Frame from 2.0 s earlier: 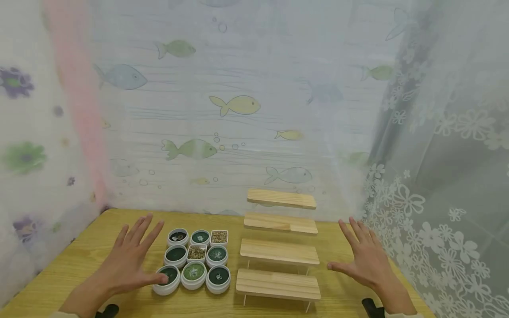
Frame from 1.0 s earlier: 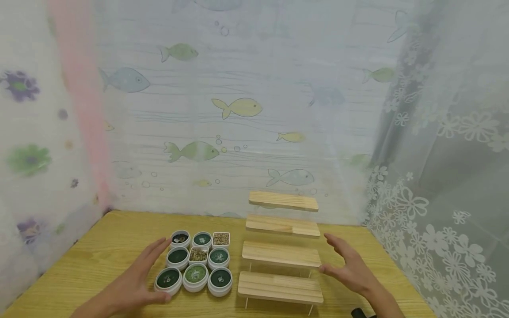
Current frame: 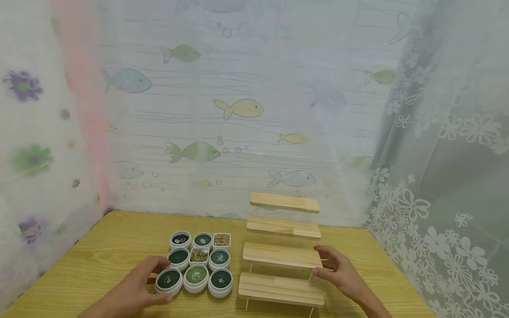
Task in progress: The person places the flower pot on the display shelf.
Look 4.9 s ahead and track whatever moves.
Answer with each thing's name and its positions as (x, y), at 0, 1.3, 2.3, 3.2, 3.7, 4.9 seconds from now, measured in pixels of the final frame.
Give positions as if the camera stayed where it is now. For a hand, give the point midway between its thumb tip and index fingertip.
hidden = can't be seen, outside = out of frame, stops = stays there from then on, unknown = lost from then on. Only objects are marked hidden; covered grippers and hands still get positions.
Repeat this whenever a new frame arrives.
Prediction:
round white pot with dark green inside: (169, 282) (168, 283) (201, 259) (264, 221) (287, 205) (306, 197)
left hand: (171, 278) (169, 280) (201, 257) (265, 221) (288, 205) (305, 195)

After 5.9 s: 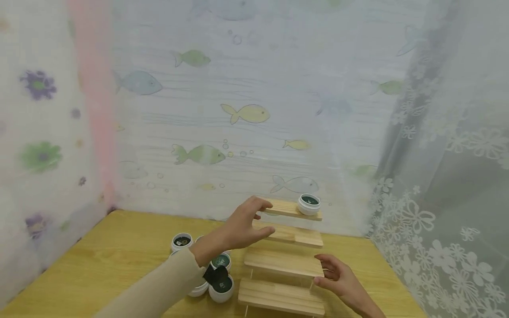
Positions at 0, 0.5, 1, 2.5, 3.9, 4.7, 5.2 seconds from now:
round white pot with light green inside: (199, 290) (199, 290) (199, 290) (199, 290) (197, 284) (200, 275) (220, 260)
left hand: (271, 218) (232, 247) (215, 261) (200, 278) (199, 283) (202, 273) (221, 258)

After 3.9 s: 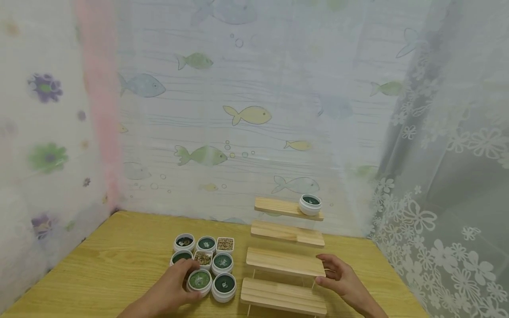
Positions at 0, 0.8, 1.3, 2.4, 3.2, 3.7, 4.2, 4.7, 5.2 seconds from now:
round white pot with light green inside: (200, 282) (203, 273) (222, 258) (270, 226) (284, 204) (286, 200) stops
left hand: (201, 282) (204, 272) (223, 257) (268, 224) (282, 202) (285, 199) (287, 199) (284, 199) (258, 211)

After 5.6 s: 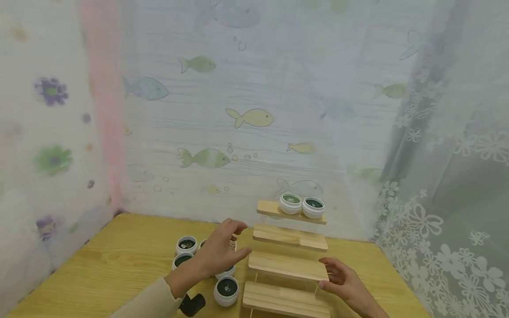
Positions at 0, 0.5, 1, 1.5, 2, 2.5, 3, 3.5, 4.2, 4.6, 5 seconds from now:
round white pot with dark green inside: (226, 291) (226, 291) (226, 291) (226, 291) (226, 291) (226, 291) (226, 291) (225, 291) (225, 285) (225, 270) (237, 251)
left hand: (248, 238) (238, 258) (233, 272) (232, 282) (230, 287) (229, 289) (229, 290) (228, 290) (224, 284) (226, 269) (238, 249)

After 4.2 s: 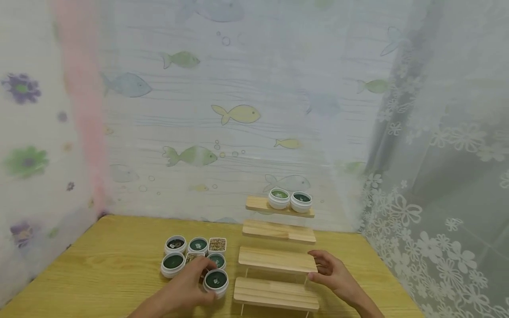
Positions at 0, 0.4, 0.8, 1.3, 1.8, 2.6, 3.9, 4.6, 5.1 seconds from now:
round white pot with dark green inside: (216, 283) (215, 268) (227, 248) (244, 212) (254, 198) stops
left hand: (215, 282) (217, 267) (228, 246) (243, 212) (252, 197) (255, 192) (231, 226) (211, 244) (199, 249)

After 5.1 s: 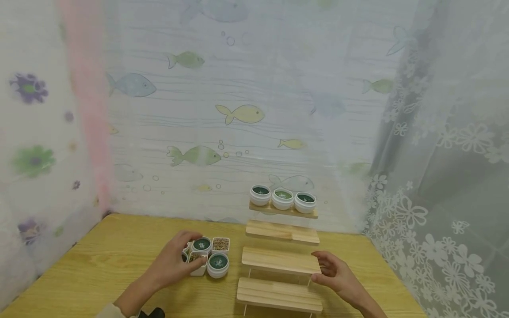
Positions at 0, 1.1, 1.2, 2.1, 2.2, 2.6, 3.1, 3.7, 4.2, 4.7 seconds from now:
round white pot with dark green inside: (183, 260) (183, 260) (183, 260) (183, 260) (183, 260) (177, 263) (176, 262) (180, 250) (205, 245) (242, 238)
left hand: (202, 248) (191, 252) (190, 253) (180, 262) (180, 263) (180, 262) (179, 261) (184, 248) (207, 244) (244, 236)

